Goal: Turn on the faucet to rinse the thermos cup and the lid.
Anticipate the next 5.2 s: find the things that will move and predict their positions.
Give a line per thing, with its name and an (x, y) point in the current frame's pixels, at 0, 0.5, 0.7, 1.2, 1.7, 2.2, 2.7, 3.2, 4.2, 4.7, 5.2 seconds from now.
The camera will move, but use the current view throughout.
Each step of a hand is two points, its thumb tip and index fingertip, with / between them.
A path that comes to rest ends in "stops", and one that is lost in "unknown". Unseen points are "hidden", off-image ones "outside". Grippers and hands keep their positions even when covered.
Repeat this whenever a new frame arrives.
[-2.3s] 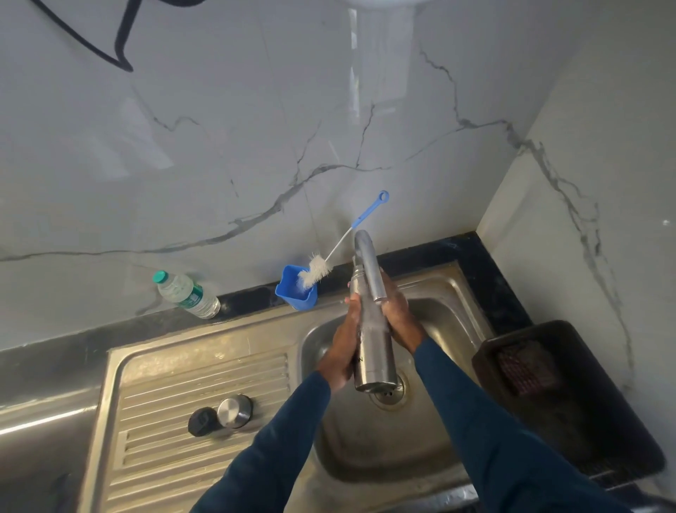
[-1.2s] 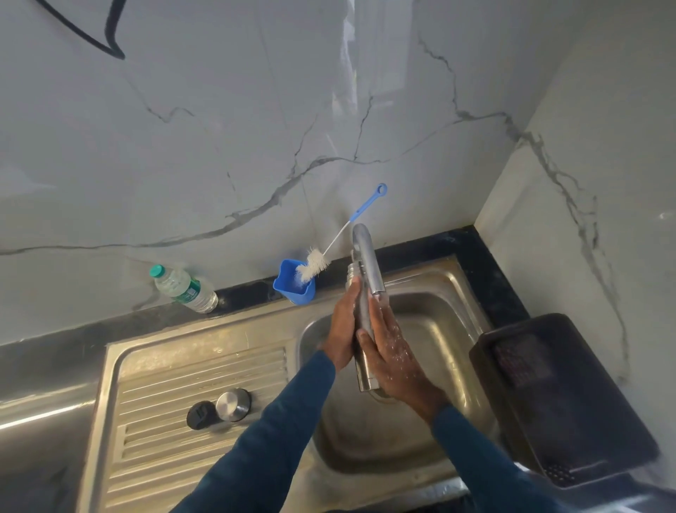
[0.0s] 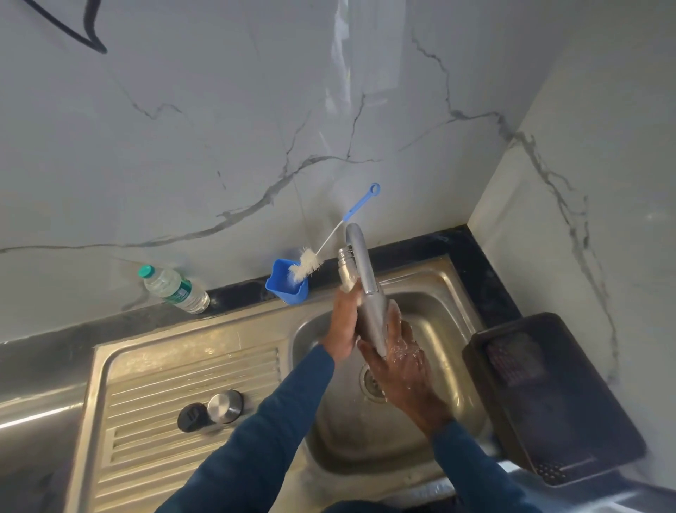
stainless steel thermos flask: (368, 312) (353, 328) (354, 329) (354, 305) (360, 320) (356, 298) (385, 311) (365, 341) (353, 356) (351, 348) (350, 352)
left hand: (363, 276)/(372, 286) (339, 284)/(370, 300) (335, 283)/(360, 288) (337, 259)/(358, 277) (336, 274)/(368, 295) (320, 273)/(348, 281) (354, 319)/(335, 307) (385, 339)/(368, 316) (372, 334)/(353, 332) (376, 334)/(347, 299) (380, 334)/(353, 313)
right hand: (361, 339)/(388, 300) (357, 338)/(365, 317) (341, 292)/(343, 266) (360, 325)/(362, 299) (343, 295)/(343, 309) (369, 335)/(379, 300) (393, 310)/(412, 288) (351, 307)/(359, 296) (362, 301)/(354, 297) (341, 296)/(338, 299) (357, 303)/(368, 299)

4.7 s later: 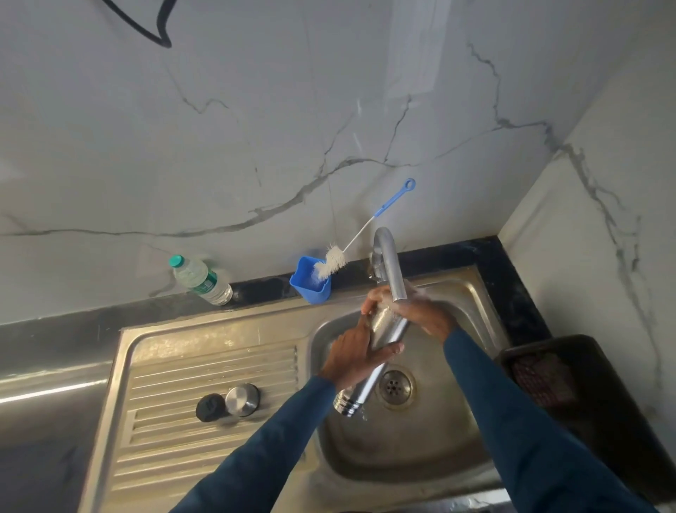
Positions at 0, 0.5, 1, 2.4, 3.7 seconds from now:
stainless steel thermos flask: (373, 354) (371, 358) (399, 321) (408, 363) (414, 373)
left hand: (400, 343)/(371, 304) (403, 342)/(375, 318) (371, 306)/(362, 307) (429, 310)/(420, 314) (404, 317)/(409, 324)
right hand: (367, 301)/(363, 303) (382, 309)/(393, 305) (438, 307)/(435, 315) (388, 387)/(399, 367) (407, 350)/(391, 360)

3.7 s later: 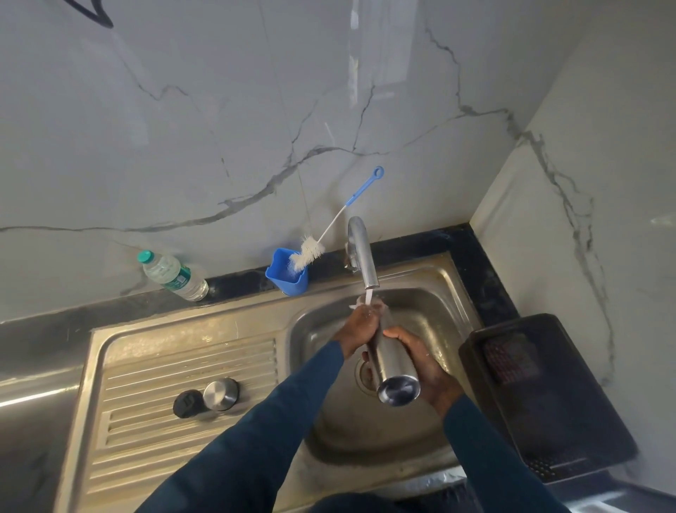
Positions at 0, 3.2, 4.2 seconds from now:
stainless steel thermos flask: (390, 358) (392, 378) (324, 400)
left hand: (380, 304)/(384, 311) (383, 358)/(397, 327) (291, 362)/(301, 351)
right hand: (381, 335)/(367, 346) (388, 354)/(367, 347) (304, 407)/(323, 397)

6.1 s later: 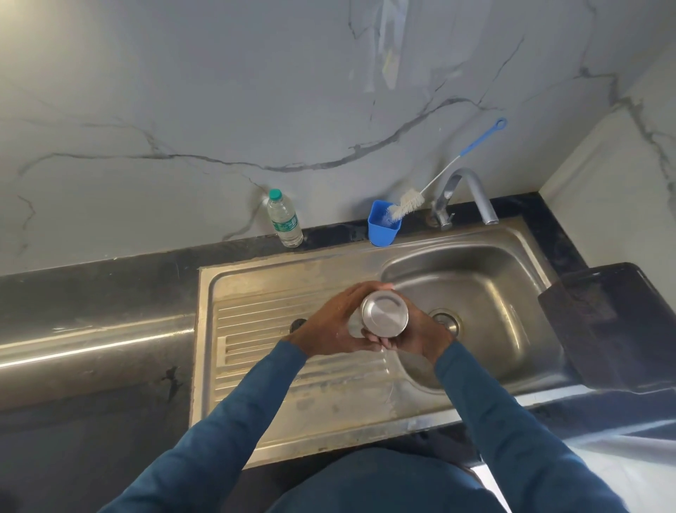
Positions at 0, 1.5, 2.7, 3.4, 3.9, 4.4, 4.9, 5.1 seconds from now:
stainless steel thermos flask: (383, 315) (359, 294) (371, 283) stops
steel thermos cup lid with black lining: hidden (331, 326) (447, 319) (481, 245) (474, 246) (473, 243) (473, 250) (475, 250)
chrome faucet handle: (441, 219) (441, 219) (441, 219) (447, 211) (447, 212) (457, 210) stops
left hand: (386, 345)/(386, 286) (343, 334)/(340, 294) (454, 336)/(442, 304) (450, 233)/(463, 208) (419, 254)/(439, 227) (438, 245)/(445, 247) (454, 234)/(465, 243) (472, 230)/(476, 242)
right hand: (377, 290)/(362, 321) (351, 324)/(362, 296) (446, 316)/(436, 319) (467, 262)/(475, 238) (461, 261)/(471, 238) (458, 259)/(471, 241) (461, 246)/(463, 248) (477, 230)/(451, 260)

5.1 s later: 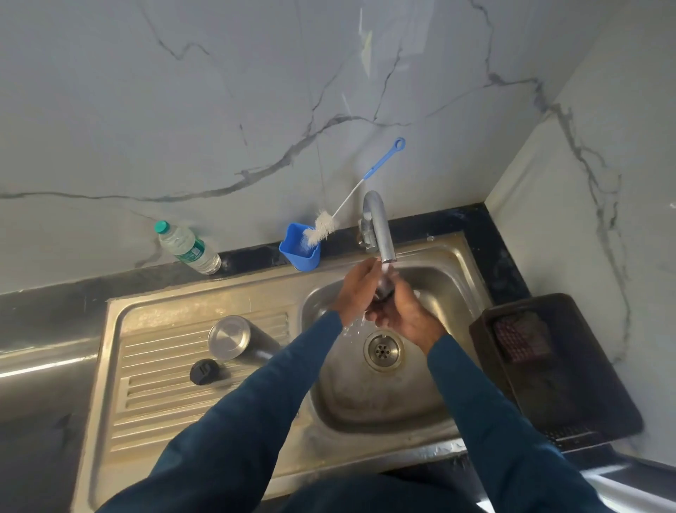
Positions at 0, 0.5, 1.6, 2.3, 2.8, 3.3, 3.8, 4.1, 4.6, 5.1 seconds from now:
steel thermos cup lid with black lining: (383, 286) (387, 277) (389, 274) (386, 287) (385, 283) (398, 274) (391, 271) (388, 276) (380, 281) (390, 277)
left hand: (384, 261)/(389, 274) (409, 273)/(396, 274) (364, 277)/(376, 284) (380, 263)/(387, 273) (400, 263)/(388, 259) (372, 287)/(381, 285) (363, 289)/(369, 286) (367, 289)/(374, 288) (369, 259)/(380, 278) (405, 264)/(393, 256)
right hand: (386, 263)/(361, 296) (393, 264)/(369, 282) (371, 286)/(393, 258) (383, 272)/(375, 279) (396, 262)/(369, 267) (381, 281)/(399, 262) (369, 280)/(392, 256) (370, 290)/(393, 261) (382, 272)/(378, 274) (398, 262)/(370, 267)

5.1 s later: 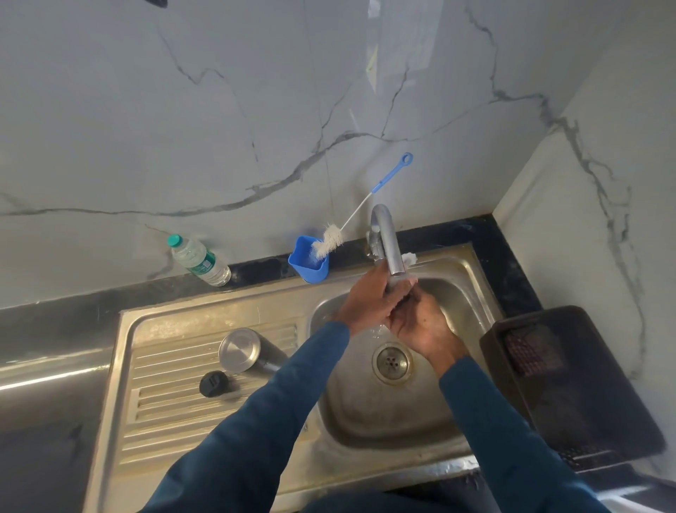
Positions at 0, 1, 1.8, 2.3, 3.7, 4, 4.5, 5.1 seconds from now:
steel thermos cup lid with black lining: (398, 290) (401, 293) (402, 284) (413, 307) (384, 327) (390, 354) (331, 405) (234, 400)
left hand: (414, 277)/(402, 269) (381, 272)/(379, 291) (378, 266)/(381, 250) (384, 309)/(391, 301) (359, 353)/(368, 330) (347, 377)/(356, 338) (336, 441)/(327, 387) (229, 411)/(229, 385)
right hand: (407, 275)/(379, 280) (382, 290)/(393, 285) (387, 289)/(402, 275) (397, 307)/(407, 296) (365, 331)/(395, 313) (372, 360)/(402, 350) (305, 416)/(340, 393) (280, 404)/(291, 395)

